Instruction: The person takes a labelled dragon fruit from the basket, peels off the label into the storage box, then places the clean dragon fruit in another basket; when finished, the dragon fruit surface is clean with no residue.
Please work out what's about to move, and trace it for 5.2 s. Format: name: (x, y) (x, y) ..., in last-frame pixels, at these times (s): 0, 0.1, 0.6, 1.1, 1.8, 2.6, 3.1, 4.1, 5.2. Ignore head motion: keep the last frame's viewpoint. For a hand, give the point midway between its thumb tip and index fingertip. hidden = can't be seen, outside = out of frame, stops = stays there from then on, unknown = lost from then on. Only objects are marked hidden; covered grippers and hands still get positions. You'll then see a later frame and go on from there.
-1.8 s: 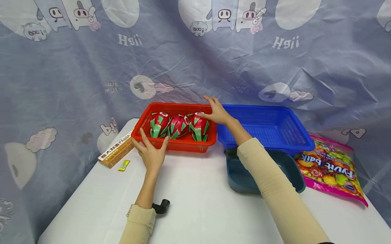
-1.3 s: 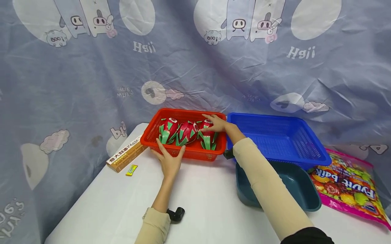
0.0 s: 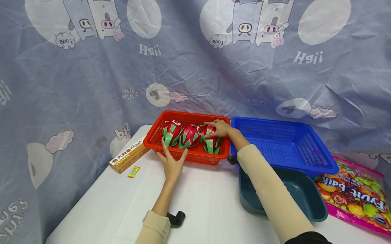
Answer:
red and green dragon fruit: (211, 138) (211, 138) (211, 138) (212, 133) (223, 140) (208, 204) (206, 193) (203, 195) (207, 193)
white fruit label sticker: hidden hidden hidden (216, 117) (239, 123) (219, 186) (218, 188) (215, 191) (217, 193)
left hand: (178, 145) (179, 145) (179, 145) (179, 145) (171, 144) (168, 144) (168, 144) (162, 146) (212, 193)
right hand: (209, 130) (209, 130) (209, 130) (213, 125) (228, 137) (210, 191) (210, 183) (212, 193) (220, 193)

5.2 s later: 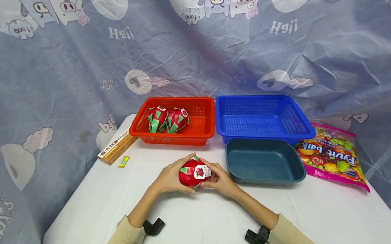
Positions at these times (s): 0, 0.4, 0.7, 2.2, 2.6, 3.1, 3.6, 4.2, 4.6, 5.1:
red and green dragon fruit: (192, 174) (188, 173) (184, 170) (186, 169) (187, 170) (186, 168) (186, 168) (185, 166) stops
white fruit label sticker: (202, 172) (198, 172) (193, 169) (195, 169) (196, 170) (194, 167) (194, 168) (196, 163) (247, 147) (242, 157)
left hand: (198, 173) (194, 172) (190, 171) (192, 171) (193, 172) (190, 169) (191, 170) (189, 165) stops
right hand: (205, 172) (207, 169) (206, 164) (206, 163) (207, 162) (207, 162) (206, 160) (213, 156) (259, 142) (248, 151)

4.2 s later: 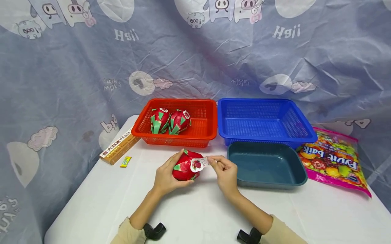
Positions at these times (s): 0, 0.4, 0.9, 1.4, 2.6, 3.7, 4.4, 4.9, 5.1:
red and green dragon fruit: (187, 167) (187, 166) (187, 166) (188, 167) (187, 167) (187, 167) (191, 153) (238, 92) (251, 96)
white fruit label sticker: (199, 164) (249, 150) (243, 160) (240, 165) stops
left hand: (191, 167) (191, 166) (191, 167) (192, 167) (190, 167) (191, 167) (194, 151) (240, 91) (254, 94)
right hand: (215, 158) (261, 144) (249, 154) (246, 161) (246, 164) (260, 140) (307, 130) stops

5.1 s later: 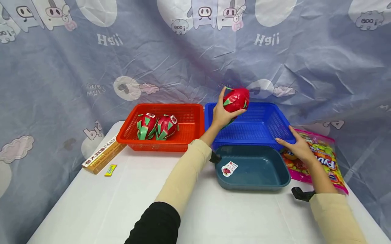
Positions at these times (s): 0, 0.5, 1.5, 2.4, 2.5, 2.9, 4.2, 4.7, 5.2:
red and green dragon fruit: (236, 100) (240, 122) (241, 127) (251, 127) (258, 128) (268, 129) (266, 128) (261, 129) (261, 129)
left hand: (239, 98) (246, 119) (246, 123) (254, 126) (261, 127) (268, 127) (264, 127) (257, 123) (160, 116)

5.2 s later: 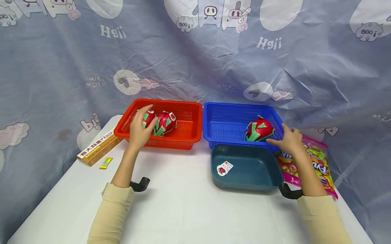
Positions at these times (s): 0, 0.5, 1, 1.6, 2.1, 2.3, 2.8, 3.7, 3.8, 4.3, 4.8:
red and green dragon fruit: (165, 123) (165, 123) (164, 124) (164, 125) (169, 127) (169, 127) (167, 128) (180, 113) (183, 119) (180, 168) (173, 167)
white fruit label sticker: (172, 117) (172, 117) (171, 118) (174, 120) (177, 122) (176, 122) (173, 124) (190, 110) (195, 117) (191, 168) (182, 164)
left hand: (161, 112) (133, 126) (133, 128) stops
right hand: (274, 127) (195, 109) (170, 119) (171, 121) (174, 123) (173, 123) (171, 125) (185, 111) (188, 118) (185, 167) (179, 164)

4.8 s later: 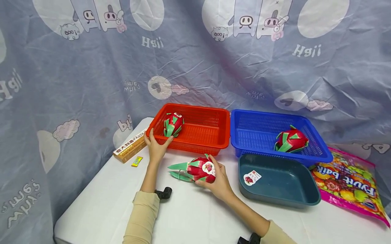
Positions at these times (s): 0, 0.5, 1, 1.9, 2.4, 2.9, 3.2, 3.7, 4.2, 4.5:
left hand: (166, 132) (151, 126) (205, 163) (207, 169) (201, 167) (204, 170) (205, 171) (206, 170) (205, 169) (204, 167)
right hand: (208, 169) (212, 169) (213, 170) (213, 170) (216, 165) (218, 165) stops

